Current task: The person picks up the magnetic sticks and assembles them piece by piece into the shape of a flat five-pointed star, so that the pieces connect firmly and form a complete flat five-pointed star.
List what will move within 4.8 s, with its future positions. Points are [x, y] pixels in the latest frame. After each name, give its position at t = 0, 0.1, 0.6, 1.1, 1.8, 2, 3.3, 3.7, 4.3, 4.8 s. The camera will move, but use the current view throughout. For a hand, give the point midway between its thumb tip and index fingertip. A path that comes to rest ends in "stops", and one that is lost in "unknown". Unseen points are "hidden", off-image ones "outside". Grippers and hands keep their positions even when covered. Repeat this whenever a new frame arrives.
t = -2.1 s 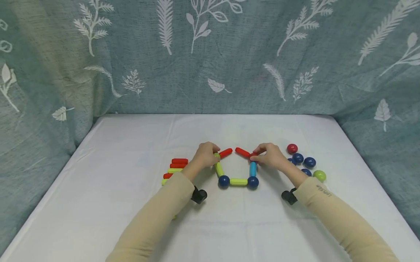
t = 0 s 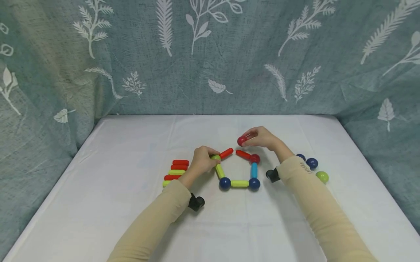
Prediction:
red magnetic ball: [241, 141] [238, 143] [235, 145] [234, 147] [232, 148] [233, 150] [233, 154] [238, 155] stops
red magnetic stick: [180, 162] [180, 162] [180, 162] [180, 162] [180, 162] [180, 162] [182, 162] [185, 156] [218, 152] [217, 153]
left hand: [211, 157] [211, 157] [211, 157] [211, 157] [208, 159] [207, 161] [171, 160] [176, 155] [207, 155] [207, 158]
right hand: [234, 140] [231, 142] [233, 148] [241, 156] [241, 157] [241, 161] [243, 166] [246, 169] stops

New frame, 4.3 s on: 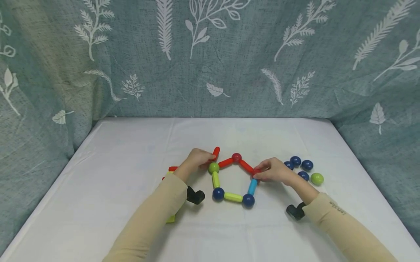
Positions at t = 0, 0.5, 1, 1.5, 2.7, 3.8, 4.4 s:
red magnetic ball: [237, 158] [237, 158] [235, 156] [221, 156] stops
red magnetic stick: [216, 154] [215, 156] [213, 155] [201, 163] [203, 168] stops
red magnetic stick: [173, 169] [173, 169] [173, 169] [173, 169] [178, 169] [202, 154] [208, 156]
left hand: [205, 157] [205, 160] [206, 166] [205, 176] [167, 165] [191, 153] [197, 155]
right hand: [244, 172] [244, 173] [244, 166] [238, 155] [247, 173] stops

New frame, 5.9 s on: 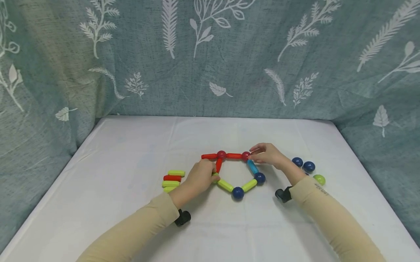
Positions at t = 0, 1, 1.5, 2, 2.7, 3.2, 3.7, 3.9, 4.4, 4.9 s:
magnetic stick and ball assembly: [236, 172] [233, 179] stops
red magnetic ball: [221, 155] [238, 159] [244, 161] stops
red magnetic stick: [209, 156] [229, 151] [237, 152] stops
green magnetic ball: [319, 180] [319, 180] [319, 180] [319, 180] [319, 180] [318, 181] [305, 163] [300, 156] [242, 138] [231, 141]
left hand: [210, 177] [209, 163] [213, 161] [207, 178] [206, 182] stops
right hand: [240, 154] [245, 175] [246, 181] [247, 180] [306, 171] [306, 178] unknown

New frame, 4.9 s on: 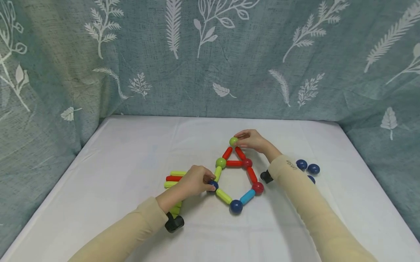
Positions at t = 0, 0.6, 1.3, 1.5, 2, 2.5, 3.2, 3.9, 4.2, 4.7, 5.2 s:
red magnetic ball: [247, 164] [247, 163] [247, 163] [247, 164] [247, 164] [229, 157] [227, 156] stops
red magnetic stick: [227, 153] [227, 153] [227, 153] [227, 152] [226, 153] [208, 164] [206, 162] [207, 166] [207, 167] stops
red magnetic stick: [240, 154] [240, 153] [240, 153] [240, 153] [239, 153] [216, 155] [214, 155] [214, 157] stops
green magnetic ball: [234, 142] [233, 144] [233, 143] [233, 144] [232, 144] [203, 154] [201, 154] [202, 156] [201, 157] stops
left hand: [208, 182] [207, 182] [207, 182] [208, 182] [209, 185] [223, 197] [211, 181] [206, 175] [208, 176] [193, 168] [171, 170]
right hand: [226, 140] [225, 141] [247, 174] [247, 183] [247, 181] [244, 161] [246, 160] [251, 180] [252, 180] stops

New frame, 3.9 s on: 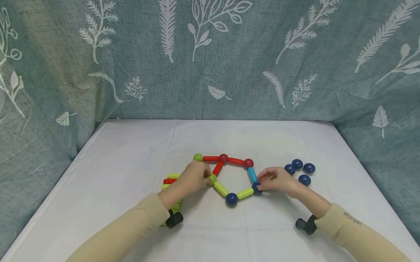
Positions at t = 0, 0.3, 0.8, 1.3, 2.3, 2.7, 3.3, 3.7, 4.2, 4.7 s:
red magnetic ball: [223, 159] [223, 158] [222, 158] [222, 159] [222, 158] [223, 159] [222, 160] [222, 159] [221, 159] [216, 165]
red magnetic stick: [204, 168] [204, 169] [205, 171] [204, 172] [206, 171] [205, 171] [205, 172] [205, 172] [204, 173] [206, 185]
red magnetic stick: [211, 159] [210, 159] [210, 160] [210, 160] [210, 160] [210, 160] [211, 160] [211, 161] [209, 162] [205, 172]
green magnetic ball: [198, 158] [197, 159] [197, 161] [197, 162] [196, 161] [196, 161] [195, 162] [198, 165] [197, 164] [195, 179]
yellow-green magnetic stick: [174, 176] [174, 176] [176, 176] [177, 177] [222, 144] [227, 147] [226, 148] [226, 149] [225, 149] [216, 154]
left hand: [204, 177] [205, 178] [190, 170] [168, 173] [211, 146] [217, 149] [216, 150] [206, 153] [192, 162] [190, 176]
right hand: [248, 180] [249, 181] [251, 178] [251, 178] [251, 178] [251, 178] [251, 179] [251, 178] [251, 178] [252, 169]

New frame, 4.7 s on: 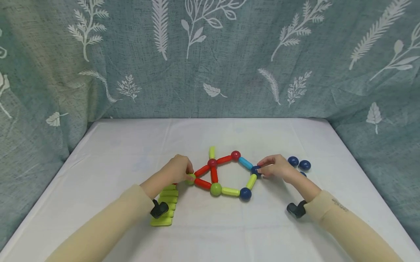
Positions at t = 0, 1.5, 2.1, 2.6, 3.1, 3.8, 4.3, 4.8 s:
red magnetic ball: [212, 164] [209, 179] stops
red magnetic stick: [203, 184] [220, 202] [220, 202] [220, 202] [220, 202] [220, 202] [220, 202] [216, 202]
red magnetic stick: [201, 171] [208, 193] stops
green magnetic ball: [191, 178] [206, 209] [206, 209] [206, 209] [205, 210] [205, 209] [206, 208] [202, 206]
yellow-green magnetic stick: [212, 153] [198, 172] [198, 171] [198, 171] [199, 172] [202, 175] [198, 171] [200, 170]
red magnetic stick: hidden hidden [169, 181] [174, 168] [203, 156] [207, 157] [205, 157] [209, 157]
left hand: [186, 176] [185, 188] [160, 179] [165, 168] [193, 157] [202, 163] [200, 207] [197, 204]
right hand: [248, 167] [236, 152] [237, 152] [237, 152] [237, 152] [236, 152] [233, 151] [238, 155]

